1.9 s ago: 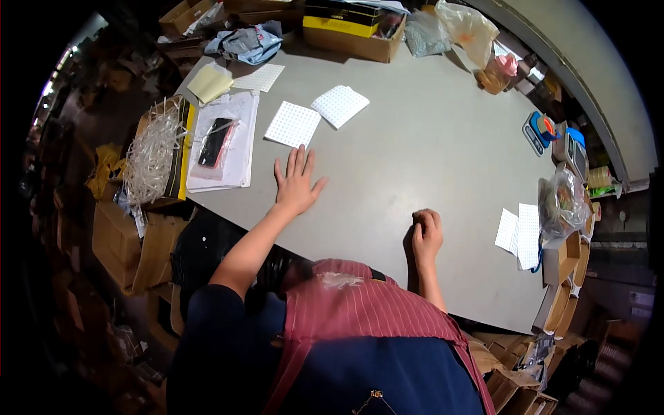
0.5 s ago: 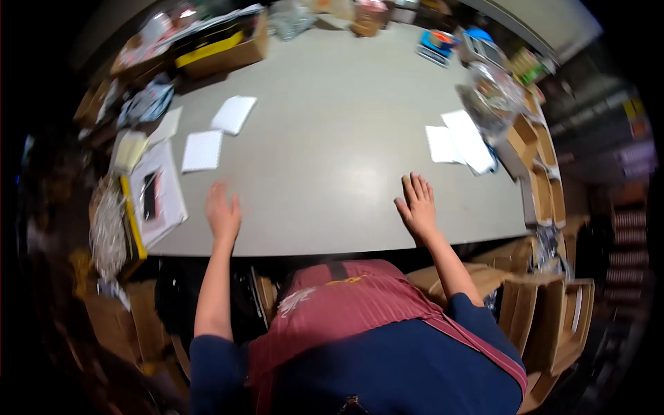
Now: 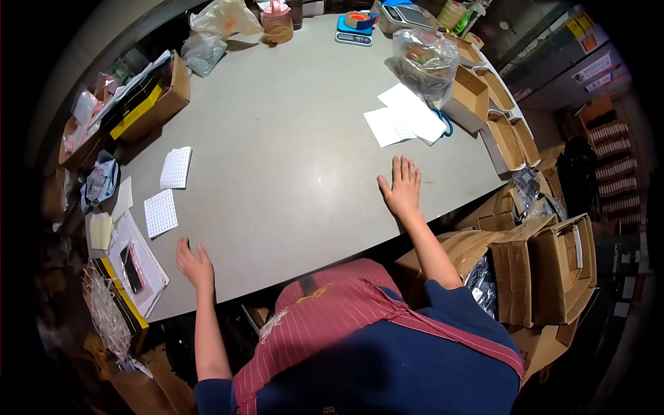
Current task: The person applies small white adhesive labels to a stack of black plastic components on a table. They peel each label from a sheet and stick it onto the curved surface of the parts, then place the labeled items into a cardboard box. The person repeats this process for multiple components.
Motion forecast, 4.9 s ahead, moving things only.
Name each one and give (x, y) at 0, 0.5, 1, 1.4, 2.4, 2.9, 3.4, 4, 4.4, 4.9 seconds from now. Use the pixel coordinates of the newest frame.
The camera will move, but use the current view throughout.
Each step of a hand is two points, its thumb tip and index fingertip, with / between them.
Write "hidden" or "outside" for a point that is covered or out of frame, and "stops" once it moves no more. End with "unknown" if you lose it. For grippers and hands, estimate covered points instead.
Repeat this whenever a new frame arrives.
white label sheet stack: (161, 213) (161, 213) (158, 212) (168, 206) (272, 218) (324, 163) (427, 117) stops
left hand: (199, 246)/(185, 239) (201, 245)/(187, 238) (184, 229)/(169, 210) (164, 222)/(153, 230) (263, 209)/(256, 189) (246, 175)/(237, 159) (209, 195)/(188, 191) (236, 231)/(216, 217) (250, 251)/(229, 235) (251, 254)/(230, 237)

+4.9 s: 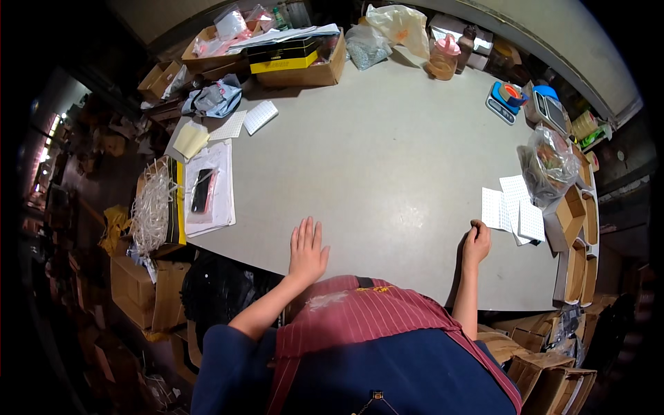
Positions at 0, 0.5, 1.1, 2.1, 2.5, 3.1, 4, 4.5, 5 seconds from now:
right hand: (476, 228)/(475, 222) (450, 216)/(445, 205) outside/(519, 405) outside/(545, 413) outside/(543, 413) outside/(521, 389) outside/(543, 404) outside/(535, 413) outside/(532, 408)

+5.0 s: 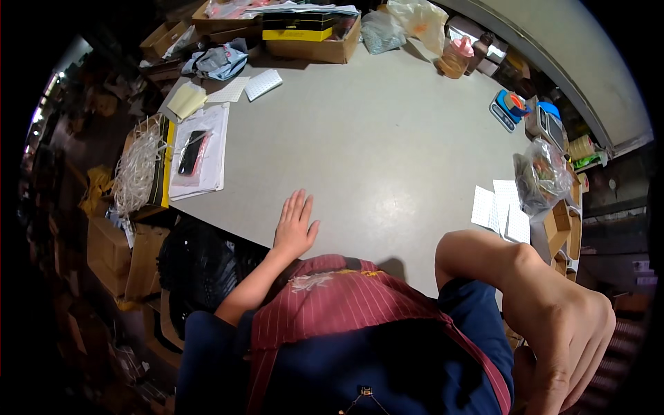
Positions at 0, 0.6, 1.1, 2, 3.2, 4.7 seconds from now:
right hand: outside/(543, 387) (563, 387)/(567, 385) (524, 408)/(542, 374) (539, 409)/(521, 380) (558, 392)/(530, 386) (555, 340)/(550, 354)

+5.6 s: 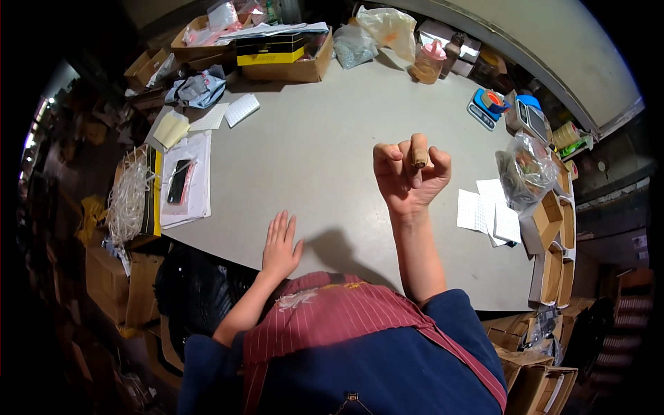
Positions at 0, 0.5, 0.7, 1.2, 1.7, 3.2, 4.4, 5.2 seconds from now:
left hand: (302, 241)/(293, 217) (301, 241)/(292, 217) (300, 242)/(293, 217) (301, 241)/(292, 218) (298, 239)/(290, 219) (293, 239)/(283, 222) (298, 242)/(298, 226) (296, 413)/(299, 409)
right hand: (437, 150)/(425, 172) (378, 163)/(385, 135) (372, 157)/(379, 138) (351, 200)/(354, 179) (332, 250)/(324, 229) (367, 236)/(371, 207) (290, 356)/(286, 350) outside

